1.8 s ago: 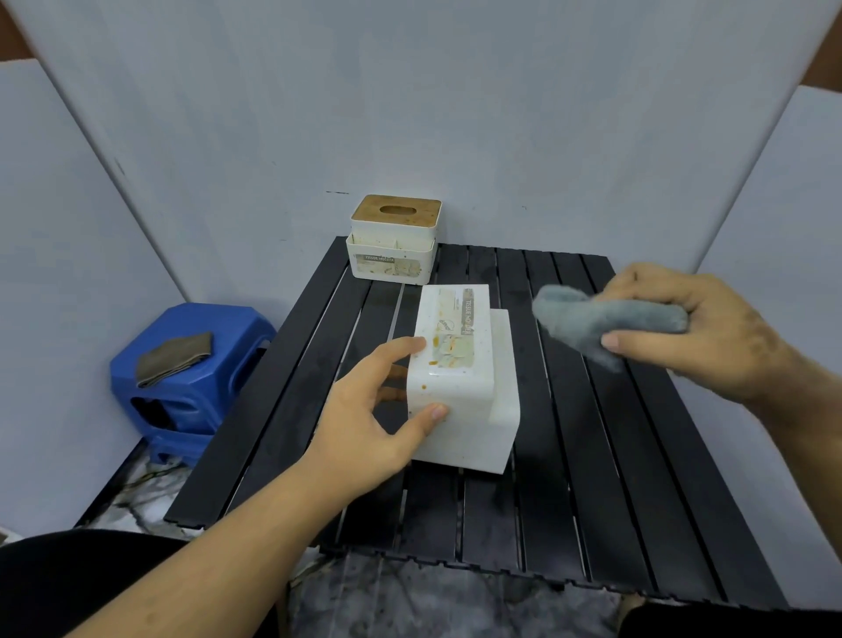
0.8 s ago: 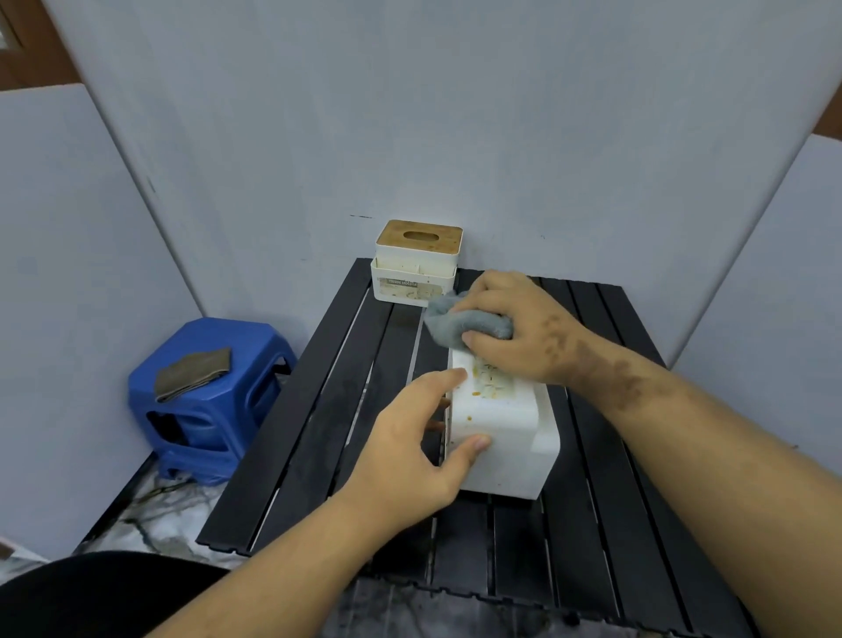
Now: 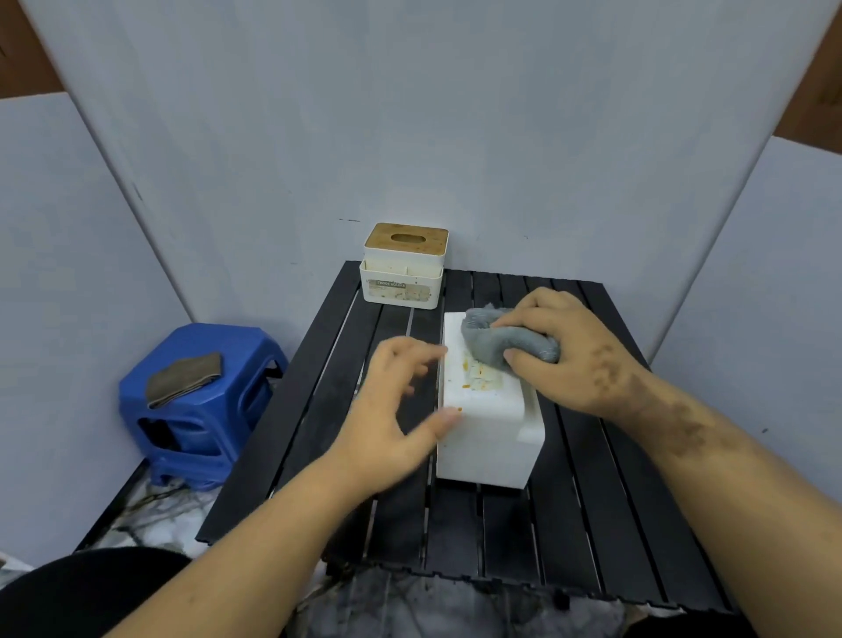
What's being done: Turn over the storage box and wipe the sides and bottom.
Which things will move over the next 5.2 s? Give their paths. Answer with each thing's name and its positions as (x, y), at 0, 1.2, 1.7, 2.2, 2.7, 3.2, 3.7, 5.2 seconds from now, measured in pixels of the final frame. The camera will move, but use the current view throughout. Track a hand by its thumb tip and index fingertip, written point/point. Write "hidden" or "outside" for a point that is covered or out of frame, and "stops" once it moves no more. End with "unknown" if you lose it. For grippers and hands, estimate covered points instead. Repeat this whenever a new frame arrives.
white storage box with wooden lid: (488, 405) (483, 411) (488, 407) (494, 408) (499, 407) (502, 410) (499, 411) (514, 420)
blue-grey cleaning cloth: (503, 339) (489, 395) (508, 376) (509, 361) (531, 388) (542, 376) (528, 396) (596, 416)
left hand: (453, 406)/(445, 349) (455, 337)/(473, 325) (454, 341)/(472, 328) (458, 343)/(475, 331) (476, 334)/(510, 320) (475, 332)/(506, 320) (478, 336)/(511, 323) (474, 333)/(490, 298)
right hand: (509, 354)/(488, 337) (504, 408)/(469, 398) (536, 379)/(498, 377) (535, 368)/(497, 364) (562, 404)/(521, 390) (566, 386)/(530, 376) (544, 422)/(509, 401) (614, 433)/(591, 407)

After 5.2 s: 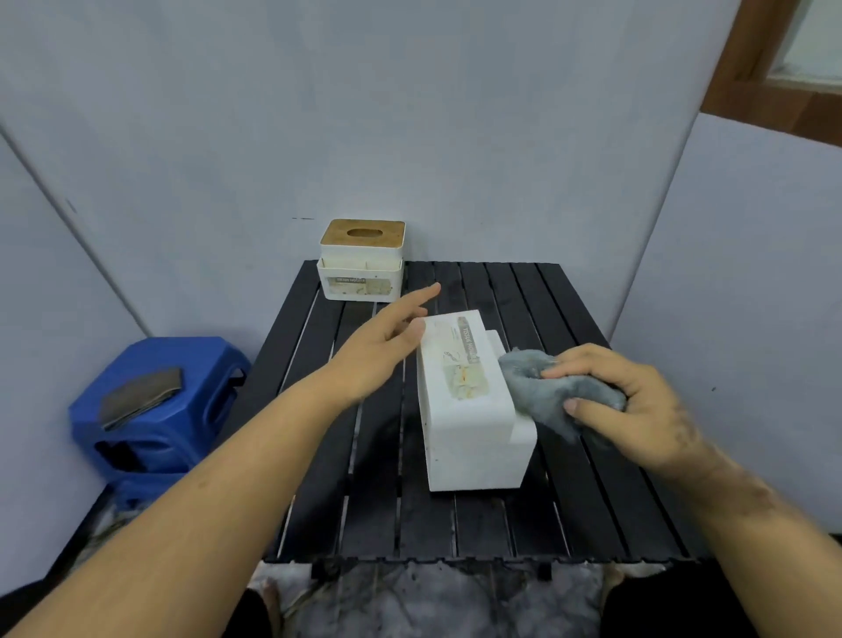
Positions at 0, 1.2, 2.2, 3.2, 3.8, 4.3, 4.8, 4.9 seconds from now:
white storage box with wooden lid: (474, 401) (470, 407) (476, 356) stops
blue-grey cleaning cloth: (550, 389) (543, 397) (528, 307) (521, 320) (490, 314) (440, 300) (460, 280) (459, 290)
left hand: (429, 320)/(442, 285) (436, 492)/(415, 359) (447, 405)/(433, 282) (451, 394)/(441, 366) (444, 385)/(440, 368) stops
right hand: (568, 404)/(544, 381) (522, 464)/(525, 372) (514, 357)/(498, 287) (530, 348)/(509, 306) (499, 338)/(478, 328) (452, 321)/(435, 323) (469, 293)/(452, 290) (469, 307)/(452, 303)

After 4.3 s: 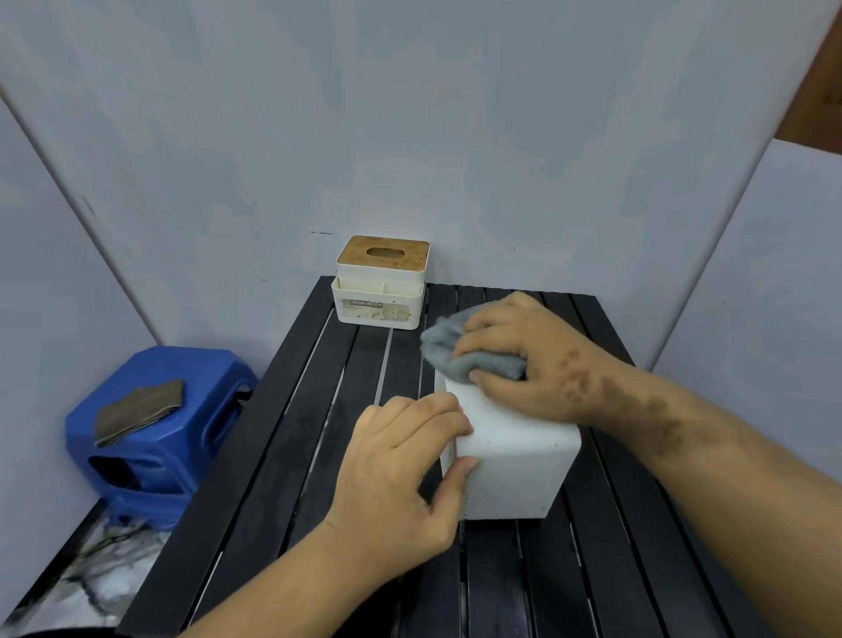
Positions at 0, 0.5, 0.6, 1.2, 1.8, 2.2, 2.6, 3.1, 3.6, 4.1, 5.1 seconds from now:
white storage box with wooden lid: (507, 431) (508, 429) (511, 429) (506, 436) (503, 441) (507, 444) (504, 437) (517, 450) (514, 441) (522, 455) (549, 467)
blue-grey cleaning cloth: (466, 347) (490, 323) (489, 336) (563, 400) (503, 413) (537, 417) (530, 450) (578, 418) (493, 450) (573, 418) (701, 466)
left hand: (469, 455)/(464, 432) (471, 454)/(466, 429) (470, 451)/(466, 427) (487, 355)/(512, 338) (493, 361)/(511, 340) (495, 363)/(514, 343) (492, 357)/(515, 343) (500, 363)/(521, 345) (494, 362)/(516, 346) (502, 365)/(525, 347) (499, 474)/(609, 384)
right hand: (478, 374)/(459, 372) (501, 339)/(481, 333) (500, 357)/(479, 349) (570, 433)/(539, 408) (522, 454)/(489, 443) (558, 441)/(531, 438) (544, 526)/(515, 477) (590, 442)/(555, 419) (515, 504)/(479, 479) (585, 438)/(546, 416) (697, 490)/(698, 455)

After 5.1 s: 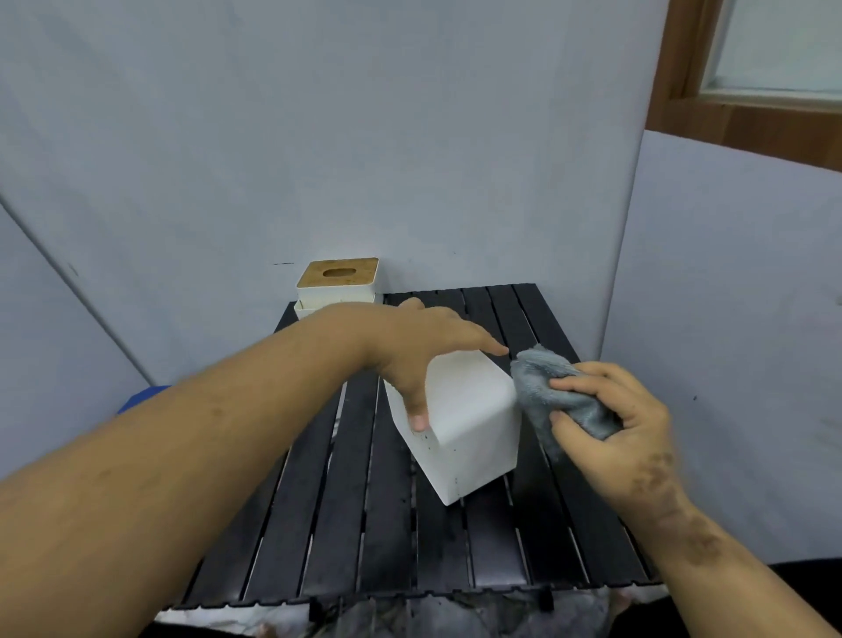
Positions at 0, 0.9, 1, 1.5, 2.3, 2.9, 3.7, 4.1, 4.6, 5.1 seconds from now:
white storage box with wooden lid: (458, 418) (387, 407) (374, 411) (363, 420) (348, 427) (346, 426) (376, 420) (383, 473) (386, 505) (381, 463)
blue-grey cleaning cloth: (555, 395) (463, 388) (438, 387) (439, 378) (397, 379) (338, 384) (357, 449) (460, 410) (456, 475) (442, 391)
left hand: (417, 428)/(501, 348) (350, 447)/(362, 341) (348, 458)/(343, 349) (349, 482)/(310, 375) (339, 488)/(300, 377) (359, 503)/(308, 391) (362, 504)/(310, 394) (357, 545)/(320, 439) (360, 574)/(334, 508) (348, 543)/(311, 416)
right hand: (556, 413)/(551, 387) (462, 409)/(452, 375) (437, 410)/(425, 378) (439, 393)/(426, 371) (394, 395)/(376, 383) (340, 415)/(322, 387) (364, 491)/(338, 462) (459, 420)/(445, 401) (463, 493)/(436, 484) (443, 398)/(429, 382)

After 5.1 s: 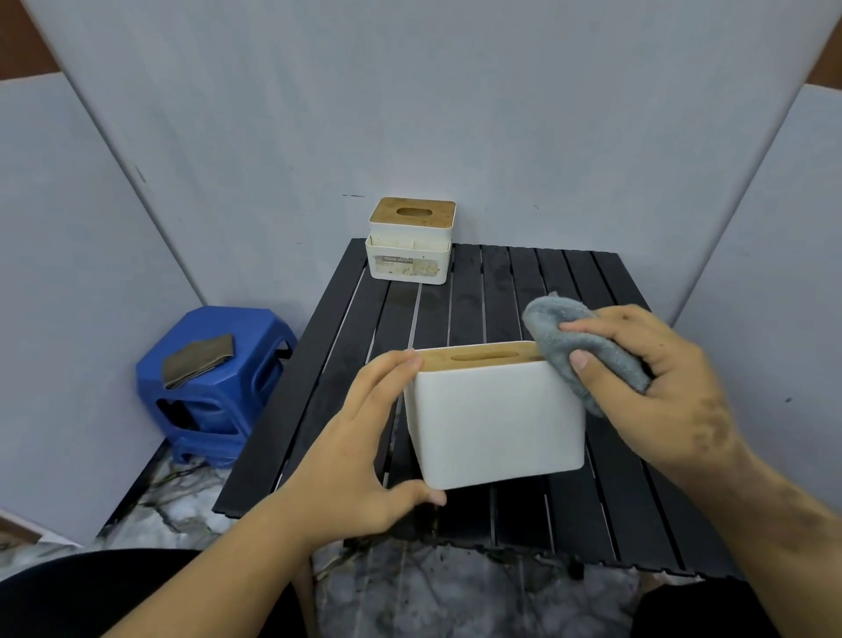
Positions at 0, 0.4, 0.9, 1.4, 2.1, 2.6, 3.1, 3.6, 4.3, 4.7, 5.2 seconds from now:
white storage box with wooden lid: (496, 414) (496, 387) (501, 373) (510, 379) (465, 403) (458, 413) (468, 407) (474, 405) (464, 413) (471, 412) (479, 409)
blue-grey cleaning cloth: (576, 347) (593, 340) (664, 319) (689, 341) (565, 366) (501, 375) (477, 371) (516, 318) (462, 344) (452, 356) (557, 359)
left hand: (449, 489)/(419, 354) (434, 445)/(436, 323) (452, 382)/(448, 271) (561, 397)/(557, 310) (395, 439)/(390, 346) (433, 454)/(402, 354) (487, 464)/(419, 368) (501, 466)/(422, 371) (499, 466)/(422, 374) (494, 467)/(421, 378) (492, 464)/(420, 365)
right hand: (578, 355)/(561, 336) (593, 350)/(580, 323) (681, 294)/(672, 277) (701, 312)/(694, 294) (566, 371)/(555, 348) (499, 417)/(477, 389) (477, 404)/(455, 383) (512, 337)/(495, 328) (463, 385)/(440, 372) (457, 402)/(435, 388) (558, 394)/(540, 378)

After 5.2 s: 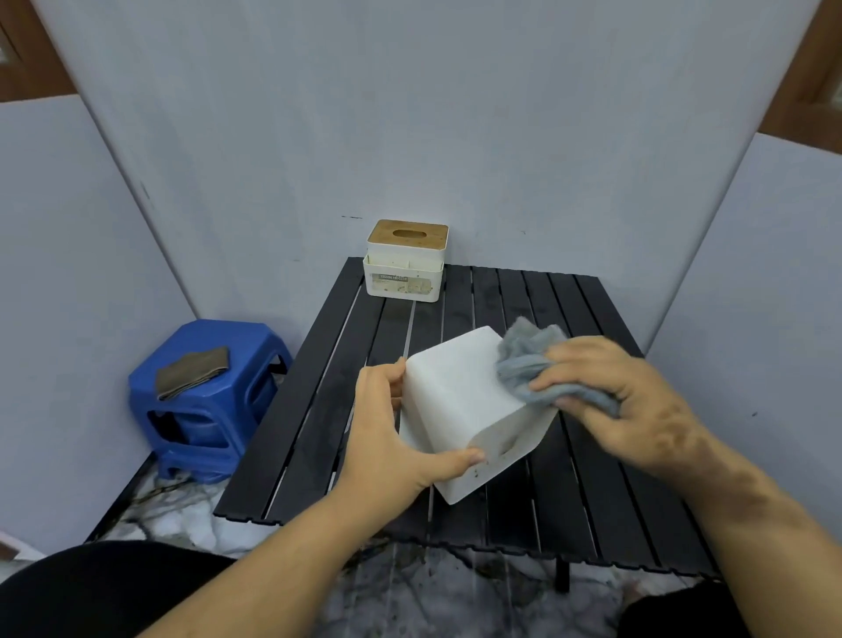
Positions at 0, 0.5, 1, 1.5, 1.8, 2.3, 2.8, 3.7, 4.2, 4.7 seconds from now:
white storage box with wooden lid: (474, 412) (485, 411) (490, 410) (485, 412) (485, 414) (498, 416) (506, 434) (477, 413) (450, 412) (491, 442)
blue-grey cleaning cloth: (543, 367) (572, 364) (535, 331) (510, 328) (501, 333) (566, 374) (613, 397) (561, 374) (510, 347) (585, 390)
left hand: (485, 462)/(420, 372) (469, 453)/(419, 365) (467, 449)/(424, 361) (468, 449)/(427, 358) (463, 449)/(423, 361) (456, 451)/(430, 336) (553, 445)/(544, 344) (446, 437)/(417, 331) (435, 455)/(405, 342) (467, 522)/(446, 364)
right hand: (544, 398)/(528, 383) (576, 390)/(559, 373) (536, 345)/(521, 336) (507, 353)/(491, 341) (495, 354)/(479, 346) (563, 402)/(550, 377) (606, 412)/(601, 390) (555, 393)/(544, 376) (501, 369)/(486, 350) (580, 408)/(570, 380)

